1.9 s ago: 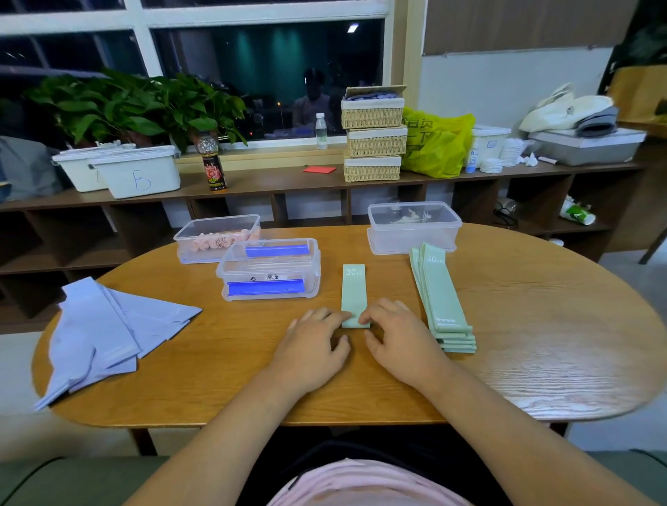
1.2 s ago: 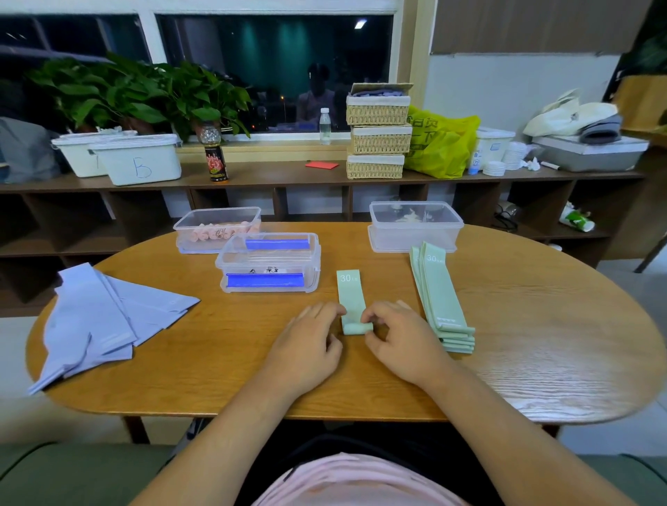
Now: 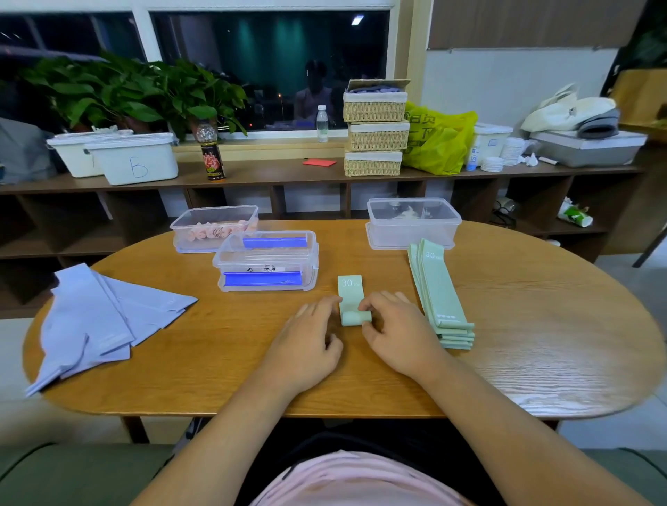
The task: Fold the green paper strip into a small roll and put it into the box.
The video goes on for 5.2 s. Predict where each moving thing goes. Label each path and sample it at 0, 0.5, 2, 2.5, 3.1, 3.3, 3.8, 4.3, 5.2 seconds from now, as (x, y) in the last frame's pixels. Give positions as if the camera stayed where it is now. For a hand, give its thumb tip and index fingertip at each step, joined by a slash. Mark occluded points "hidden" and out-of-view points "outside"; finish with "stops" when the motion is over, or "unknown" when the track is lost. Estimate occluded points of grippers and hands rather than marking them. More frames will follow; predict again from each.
green paper strip: (352, 302) (353, 299) (353, 309) (349, 300) (349, 294) (342, 302) (337, 316) (341, 320) (348, 307)
left hand: (334, 334)/(340, 296) (340, 329)/(351, 300) (337, 334)/(346, 303) (335, 328)/(336, 298) (354, 326)/(336, 277) (361, 327)/(339, 277) (363, 337)/(345, 289) (353, 335)/(346, 298) (350, 330)/(343, 287)
right hand: (363, 323)/(359, 309) (364, 321)/(358, 312) (368, 326)/(357, 308) (350, 305)/(351, 289) (362, 286)/(340, 298) (351, 292)/(330, 315) (342, 303)/(327, 330) (344, 303)/(340, 315) (348, 308)/(338, 299)

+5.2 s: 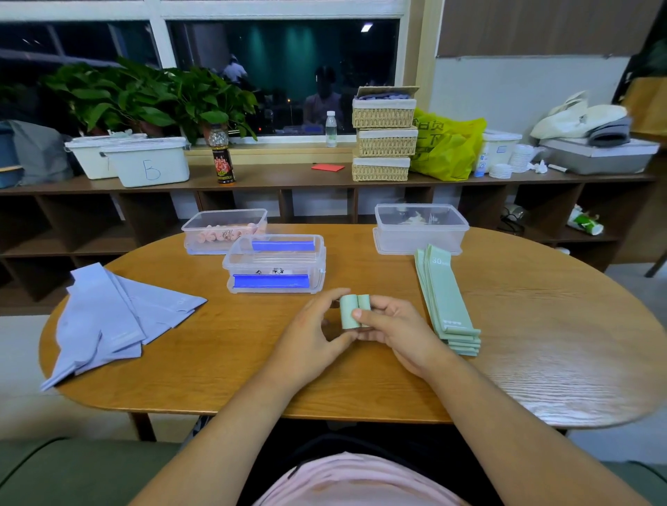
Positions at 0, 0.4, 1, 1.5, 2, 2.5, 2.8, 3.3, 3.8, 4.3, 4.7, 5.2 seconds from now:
green paper strip: (354, 311) (340, 309) (264, 246) (256, 259) (252, 259) (234, 269) stops
green paper strip: (446, 292) (446, 292) (446, 292) (446, 292) (446, 292) (446, 292) (446, 292) (441, 297) (451, 291) (436, 300) (376, 282) (343, 293)
clear plastic box with blue clips: (275, 263) (275, 263) (270, 266) (262, 264) (259, 266) (252, 274) (249, 276) (256, 274) stops
left hand: (356, 333)/(350, 291) (339, 325)/(333, 287) (241, 293)/(229, 256) (235, 299)/(234, 289) (234, 298)/(231, 291) (227, 310)/(217, 297) (248, 307)/(243, 297) (346, 317)/(350, 314) (346, 315)/(351, 311) (344, 314)/(348, 306) (337, 308)/(345, 283) (324, 311)/(327, 302)
right hand: (354, 312)/(345, 303) (336, 305)/(334, 299) (261, 247)/(271, 243) (249, 254)/(260, 250) (246, 251)/(261, 248) (248, 266)/(248, 278) (277, 251)/(280, 264) (443, 277)/(435, 273) (455, 311)/(462, 293) (451, 270)/(432, 260) (350, 295)/(351, 302) (383, 291)/(379, 308)

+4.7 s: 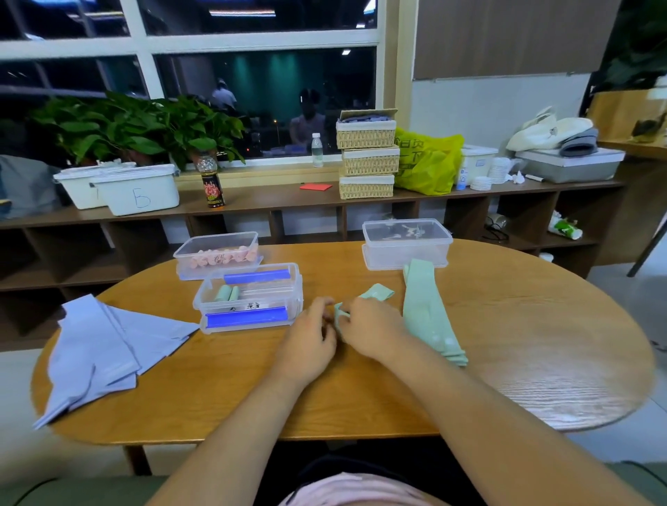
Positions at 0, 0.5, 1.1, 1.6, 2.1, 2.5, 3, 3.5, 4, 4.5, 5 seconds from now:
green paper strip: (367, 298) (335, 311) (332, 312) (336, 323) (335, 334) stops
left hand: (330, 326)/(337, 302) (317, 330)/(320, 321) (332, 337)/(327, 332) (329, 365)/(337, 344) (330, 379)/(331, 371) (339, 383)/(336, 379) (343, 390)/(334, 366) (346, 395)/(332, 356) (340, 391)/(332, 365) (338, 379)/(340, 379) (339, 390)/(342, 386)
right hand: (342, 313)/(344, 320) (374, 307)/(370, 324) (356, 318)/(348, 309) (354, 316)/(342, 305) (357, 335)/(344, 328) (359, 369)/(344, 357) (360, 377)/(341, 353) (370, 366)/(348, 340) (351, 381)/(343, 360) (352, 380)/(351, 380) (353, 388)/(355, 387)

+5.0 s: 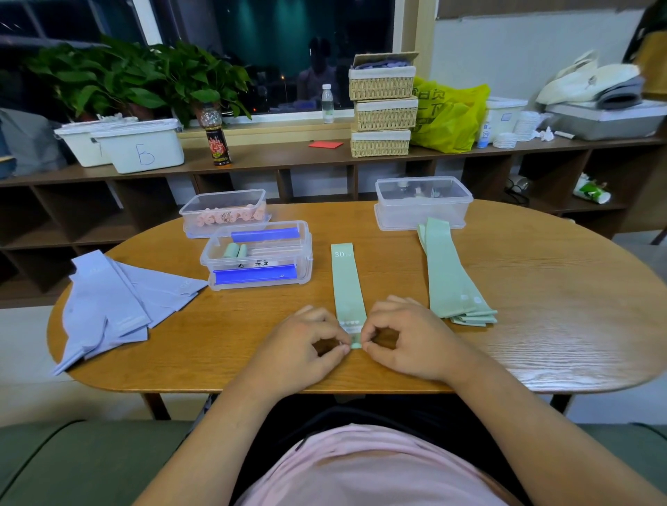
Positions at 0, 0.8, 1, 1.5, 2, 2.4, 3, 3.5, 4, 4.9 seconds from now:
green paper strip: (348, 294) (347, 292) (347, 292) (347, 290) (348, 287) (346, 286) (345, 281) (346, 281) (346, 280) (345, 273)
left hand: (349, 347)/(352, 343) (347, 338)/(350, 330) (349, 338)/(350, 326) (346, 339)/(350, 323) (335, 314)/(348, 298) (338, 310)/(355, 300) (336, 316)/(349, 308) (342, 319)/(346, 309) (342, 316)/(344, 304) (336, 308)/(334, 280)
right hand: (363, 345)/(365, 345) (361, 331)/(353, 329) (364, 333)/(353, 331) (362, 330)/(350, 320) (366, 328)/(356, 323) (365, 327)/(355, 319) (357, 315)/(351, 305) (359, 318)/(359, 312) (359, 310)/(356, 300) (356, 299)/(352, 289)

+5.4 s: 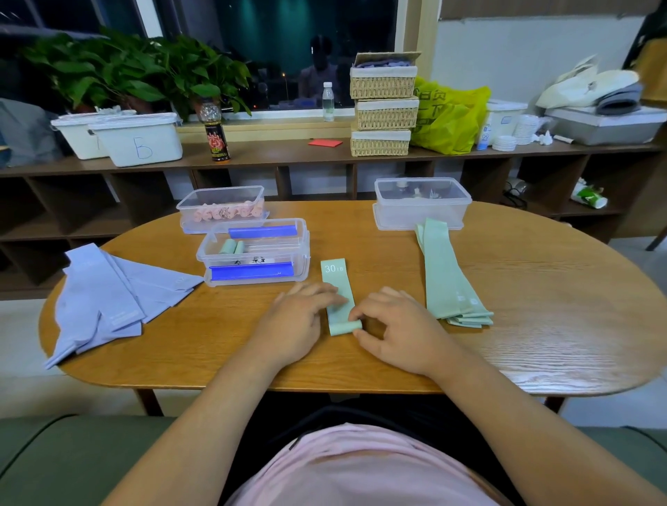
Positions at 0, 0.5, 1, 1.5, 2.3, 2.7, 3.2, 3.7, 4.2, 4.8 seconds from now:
green paper strip: (339, 298) (339, 296) (338, 290) (336, 287) (334, 281) (336, 280) (345, 300) (343, 293) (339, 287) (349, 265)
left hand: (312, 310)/(345, 293) (325, 304)/(340, 298) (339, 302)/(342, 299) (326, 309)/(336, 305) (325, 305)/(326, 277) (325, 304)/(325, 277) (320, 319)/(336, 312) (326, 310)/(338, 289) (322, 304)/(327, 277) (322, 296)/(317, 261)
right hand: (354, 330)/(351, 319) (353, 324)/(347, 313) (373, 317)/(354, 311) (365, 317)/(346, 298) (356, 303)/(340, 288) (342, 296)/(339, 284) (350, 321)/(345, 302) (367, 310)/(349, 301) (351, 305)/(340, 280) (356, 264)/(350, 262)

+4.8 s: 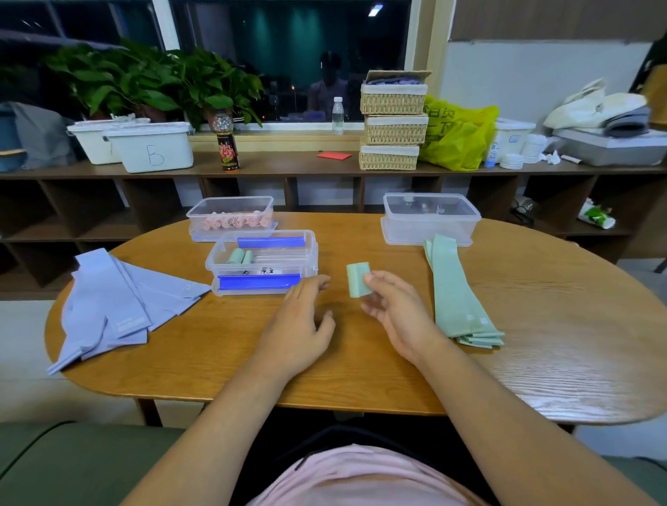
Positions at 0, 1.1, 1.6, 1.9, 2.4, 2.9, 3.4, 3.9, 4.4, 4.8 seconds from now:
green paper strip: (359, 280) (341, 309) (345, 311) (344, 309) (341, 299) (286, 239) (259, 253) (254, 256) stops
left hand: (330, 310)/(326, 274) (353, 325)/(338, 286) (350, 328)/(345, 287) (345, 324)/(341, 282) (333, 314)/(331, 274) (227, 292)/(219, 252) (227, 292)/(217, 259) (227, 291)/(216, 259) (230, 292)/(217, 259) (245, 295)/(237, 262)
right hand: (366, 279)/(359, 276) (334, 313)/(333, 303) (345, 303)/(343, 297) (341, 311)/(344, 296) (339, 302)/(341, 284) (285, 242)/(288, 229) (258, 251)/(268, 243) (250, 250)/(263, 242) (257, 256)/(264, 256) (260, 241)/(268, 244)

